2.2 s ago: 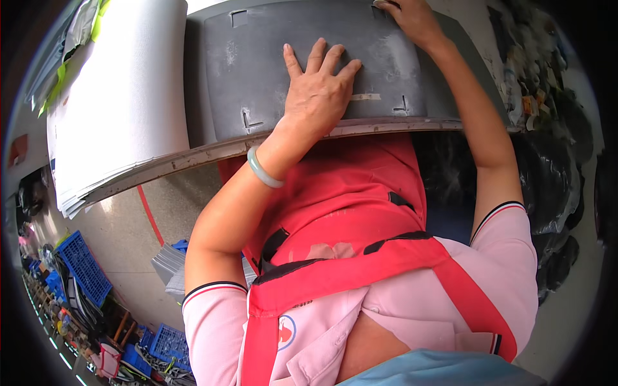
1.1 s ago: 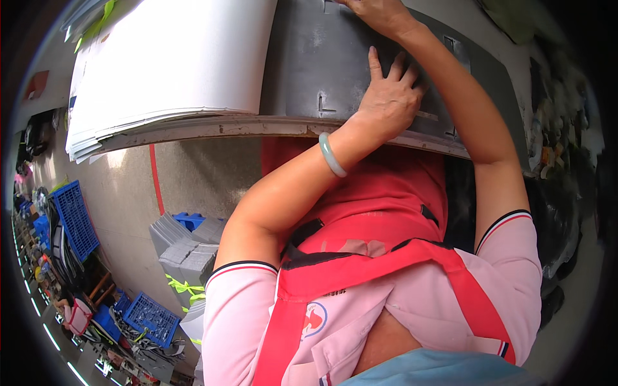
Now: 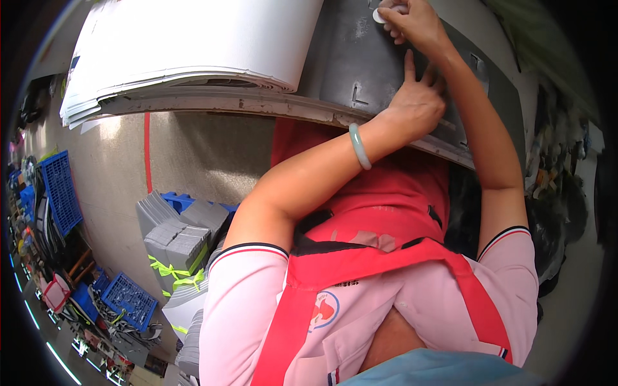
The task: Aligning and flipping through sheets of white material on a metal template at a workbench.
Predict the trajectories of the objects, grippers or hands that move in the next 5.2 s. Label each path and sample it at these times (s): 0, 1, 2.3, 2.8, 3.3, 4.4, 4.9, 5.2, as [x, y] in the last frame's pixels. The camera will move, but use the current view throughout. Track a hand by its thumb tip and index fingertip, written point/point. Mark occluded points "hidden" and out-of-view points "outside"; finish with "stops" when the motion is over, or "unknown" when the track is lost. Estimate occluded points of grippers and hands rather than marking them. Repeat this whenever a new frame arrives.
gray slotted template: [398, 60] [398, 60] [397, 50] [403, 57] [445, 55] [435, 47] [396, 68] [394, 75]
white marking chalk: [379, 15] [354, 88] hidden hidden [540, 123] [522, 96] [480, 82] hidden
gray sheet with white backing: [314, 53] [314, 53] [314, 53] [314, 53] [397, 88] [190, 17] [219, 13] [219, 13]
left hand: [437, 103]/[449, 86] [439, 103]/[447, 86] [402, 119]/[411, 110] [382, 107]/[407, 95] [494, 135]/[504, 132] [90, 85]/[68, 94] [369, 106]/[373, 90] [355, 106]/[361, 92]
right hand: [379, 12]/[381, 14] [354, 91]/[355, 80] [515, 93]/[508, 80] [514, 94]/[502, 74] [537, 128]/[526, 108] [522, 98]/[503, 85] [482, 80]/[482, 86] [483, 83]/[482, 89]

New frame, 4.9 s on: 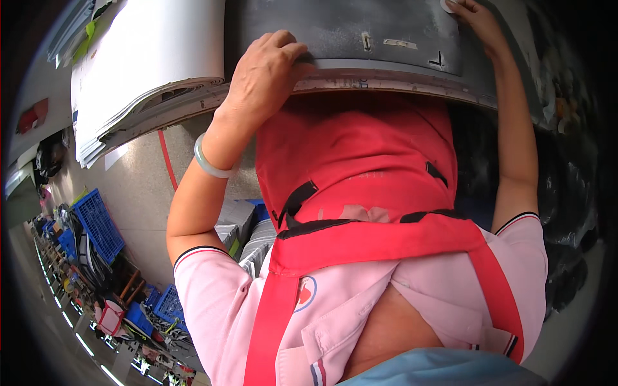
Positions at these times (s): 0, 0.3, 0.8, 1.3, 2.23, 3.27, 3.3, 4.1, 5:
gray slotted template: [348, 21] [347, 28] [348, 34] [351, 29] [348, 20] stops
white marking chalk: [447, 6] hidden hidden hidden [449, 60] [450, 23] [447, 16] outside outside
left hand: [310, 64]/[308, 49] [300, 70]/[301, 55] [298, 70]/[301, 58] [298, 69]/[300, 58] [393, 34]/[398, 18] [390, 35]/[399, 18] [389, 36]/[401, 18] [391, 36]/[399, 21] [398, 39]/[401, 19]
right hand: [449, 3]/[451, 9] [447, 4]/[451, 11] [450, 8]/[452, 14] [445, 7]/[448, 14] [452, 65]/[451, 58] [450, 33]/[451, 37] [452, 22]/[454, 29] outside outside

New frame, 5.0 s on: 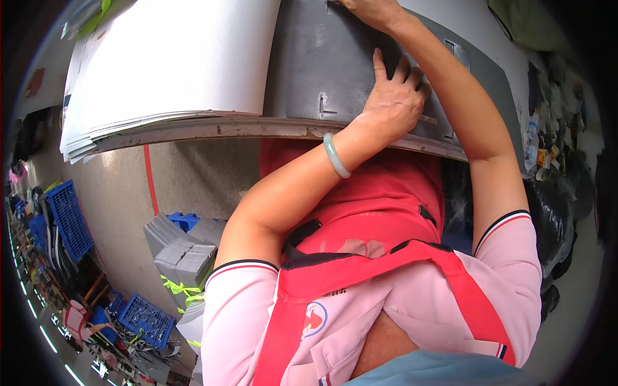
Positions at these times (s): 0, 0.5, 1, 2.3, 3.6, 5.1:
gray slotted template: [372, 63] [372, 63] [372, 63] [372, 63] [411, 74] [417, 77]
white marking chalk: [387, 16] [338, 6] [339, 72] [438, 48] hidden hidden
left hand: [416, 98]/[424, 79] [419, 99]/[424, 82] [425, 96]/[430, 78] [421, 92]/[423, 79] [395, 126]/[404, 109] [336, 100]/[361, 85]
right hand: outside outside [334, 63]/[339, 64] [439, 52]/[438, 49] [544, 90]/[537, 82] [539, 102]/[529, 86]

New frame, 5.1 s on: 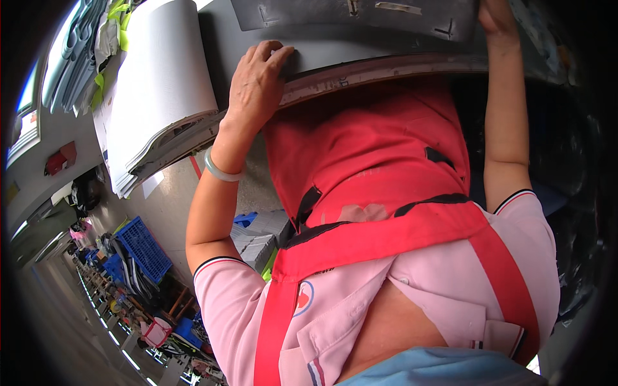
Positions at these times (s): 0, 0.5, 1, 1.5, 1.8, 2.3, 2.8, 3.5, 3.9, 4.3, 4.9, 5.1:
gray slotted template: [352, 10] outside outside outside outside outside outside [329, 24] [322, 30] [326, 38] [331, 45] [328, 45]
gray sheet with white backing: [338, 46] [319, 34] [295, 22] [179, 53] [163, 81] [163, 87] stops
gray sheet with white backing: hidden hidden hidden [310, 24] [310, 24] [310, 24] [335, 27] [224, 67] stops
left hand: [285, 69]/[298, 46] [473, 18]/[479, 13] outside [41, 117]/[39, 108] [114, 154]/[114, 161] [160, 83]/[164, 66] [469, 73]/[474, 42] [290, 55]/[282, 39] [281, 69]/[274, 60] [284, 81]/[278, 70] [285, 83]/[281, 76] [284, 84]/[281, 77]

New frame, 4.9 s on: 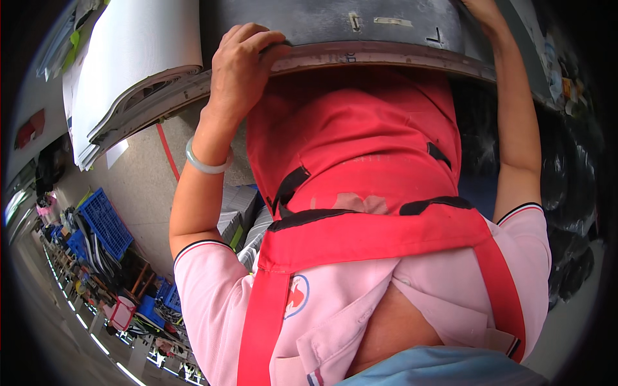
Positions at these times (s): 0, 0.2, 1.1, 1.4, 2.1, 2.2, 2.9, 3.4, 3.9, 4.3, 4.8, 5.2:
gray slotted template: [338, 17] [335, 17] [330, 0] outside stops
white marking chalk: hidden hidden outside outside [447, 33] [446, 35] outside outside outside outside outside outside
left hand: [282, 47]/[279, 39] [281, 48]/[279, 40] [391, 13]/[389, 12] [389, 15]/[390, 3] [394, 8]/outside [394, 8]/outside [389, 13]/outside unknown
right hand: outside outside outside outside [445, 36]/[448, 32] [444, 34]/[447, 30] outside outside outside outside outside outside

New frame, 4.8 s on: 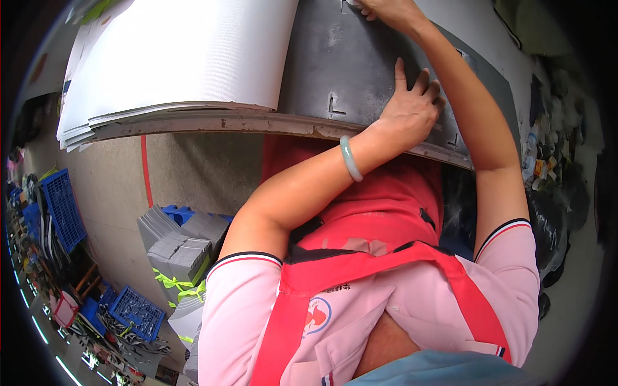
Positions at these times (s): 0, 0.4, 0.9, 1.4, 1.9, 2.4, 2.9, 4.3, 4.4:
gray slotted template: [379, 66] [379, 66] [379, 66] [379, 66] [379, 66] [387, 66] [419, 108] [456, 89] [457, 87]
white marking chalk: [353, 3] [349, 9] [337, 100] [334, 99] [462, 69] [469, 80] hidden hidden hidden
gray sheet with white backing: [291, 60] [291, 60] [291, 60] [291, 60] [291, 60] [291, 60] [291, 60] [368, 90] [365, 88]
left hand: [429, 114]/[440, 96] [430, 112]/[440, 95] [436, 117]/[442, 95] [439, 113]/[444, 92] [432, 105]/[437, 94] [435, 127]/[447, 120] [404, 132]/[408, 111] [456, 131]/[476, 128] [457, 128]/[475, 122]
right hand: outside [350, 5]/[351, 5] [335, 90]/[341, 90] [334, 101]/[336, 90] [459, 73]/[460, 70] [473, 84]/[469, 79] [555, 117]/[550, 109] [547, 125]/[537, 103] [543, 129]/[534, 108]

